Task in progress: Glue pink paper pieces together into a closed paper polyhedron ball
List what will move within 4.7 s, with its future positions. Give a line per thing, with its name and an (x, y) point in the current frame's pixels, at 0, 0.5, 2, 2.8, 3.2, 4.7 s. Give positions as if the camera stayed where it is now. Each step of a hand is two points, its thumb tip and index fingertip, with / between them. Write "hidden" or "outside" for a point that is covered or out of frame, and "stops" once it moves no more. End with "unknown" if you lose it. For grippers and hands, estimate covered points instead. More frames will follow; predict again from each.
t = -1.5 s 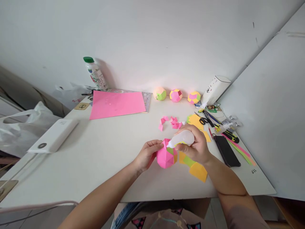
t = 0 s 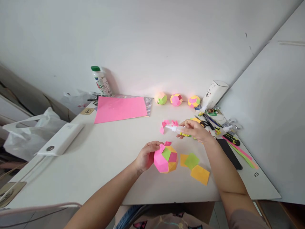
small glue bottle with yellow-green label: (181, 130) (173, 139) (176, 135) stops
left hand: (160, 148)/(161, 150) (159, 149)/(159, 153) (166, 156)/(166, 159) (165, 155)/(162, 160) (165, 156)/(163, 160) (167, 160)/(167, 161)
right hand: (181, 130)/(189, 129) (176, 143)/(177, 142) (171, 161)/(171, 157) (173, 158)/(172, 156) (174, 159)/(172, 156) (172, 159)/(174, 161)

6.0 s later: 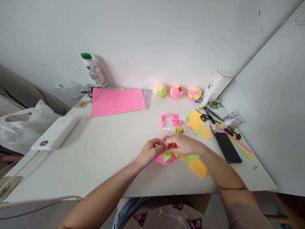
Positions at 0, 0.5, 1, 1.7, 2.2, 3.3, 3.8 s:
unfinished pink, yellow and green paper ball: (166, 154) (166, 154) (166, 154) (166, 154) (167, 154) (168, 151) (169, 146)
left hand: (163, 148)/(163, 149) (163, 149)/(164, 151) (162, 148)/(162, 149) (164, 151)/(165, 151) (164, 152)/(166, 155) (168, 153)/(162, 154) (168, 144)/(165, 137)
right hand: (170, 151)/(170, 152) (169, 150)/(171, 153) (169, 150)/(172, 152) (169, 151)/(168, 152) (170, 152)/(168, 151) (168, 143)/(165, 141) (170, 144)/(167, 139)

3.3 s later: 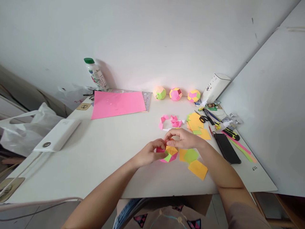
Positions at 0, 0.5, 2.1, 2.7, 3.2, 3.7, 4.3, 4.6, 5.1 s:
unfinished pink, yellow and green paper ball: (167, 152) (168, 147) (164, 138) (165, 144) stops
black smartphone: (227, 148) (227, 148) (227, 148) (227, 148) (227, 148) (227, 148) (223, 145) stops
left hand: (167, 153)/(162, 154) (167, 145)/(164, 138) (169, 145)/(163, 127) (158, 131)/(169, 134) (169, 145)/(160, 128) (170, 144)/(162, 131) stops
right hand: (168, 144)/(165, 142) (169, 145)/(166, 140) (166, 138)/(167, 136) (164, 142)/(162, 138) (165, 143)/(163, 138) (169, 141)/(167, 137) unknown

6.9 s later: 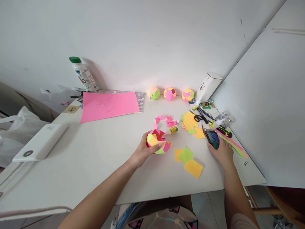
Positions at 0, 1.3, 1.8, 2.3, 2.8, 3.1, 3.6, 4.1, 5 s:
unfinished pink, yellow and green paper ball: (158, 142) (159, 144) (159, 145) (160, 145) (160, 145) (160, 146) (161, 146) (162, 149) (159, 143)
black smartphone: (213, 139) (217, 144) stops
left hand: (162, 142)/(154, 132) (163, 145)/(156, 134) (163, 146)/(156, 134) (164, 145)/(157, 135) (164, 145)/(157, 135) (165, 146)/(158, 136) (164, 146)/(158, 136) (167, 150)/(161, 138) (162, 143)/(155, 133)
right hand: (209, 142)/(217, 137) (179, 138)/(175, 139) (179, 141)/(173, 141) (179, 140)/(173, 140) (180, 137)/(176, 137) stops

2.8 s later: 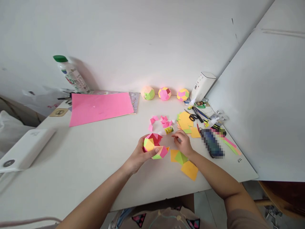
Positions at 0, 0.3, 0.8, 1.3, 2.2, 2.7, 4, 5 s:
unfinished pink, yellow and green paper ball: (155, 146) (156, 147) (156, 147) (157, 150) (154, 144) (148, 139) (160, 153) (161, 153)
small glue bottle with yellow-green label: (167, 130) (167, 130) (167, 130) (167, 130) (167, 130) (165, 129) (173, 132) (170, 135)
left hand: (159, 147)/(152, 136) (160, 148)/(153, 137) (160, 148)/(153, 137) (162, 151)/(156, 139) (157, 144)/(151, 134) (151, 139)/(145, 128) (164, 159)/(160, 141) (164, 159)/(161, 141)
right hand: (176, 137)/(172, 137) (176, 137)/(170, 137) (176, 136)/(171, 137) (177, 136)/(172, 137) (177, 138)/(172, 139) (171, 136)/(163, 131) (176, 138)/(176, 127) (171, 142)/(172, 130)

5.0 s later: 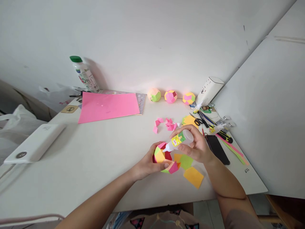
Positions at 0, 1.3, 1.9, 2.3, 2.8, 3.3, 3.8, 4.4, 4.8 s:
right hand: (178, 147)/(179, 134) (177, 147)/(179, 136) (178, 147)/(179, 135) (178, 147)/(179, 136) (179, 144)/(180, 134) (177, 146)/(178, 137) (181, 141)/(182, 131) (178, 144)/(178, 134) (179, 143)/(180, 133)

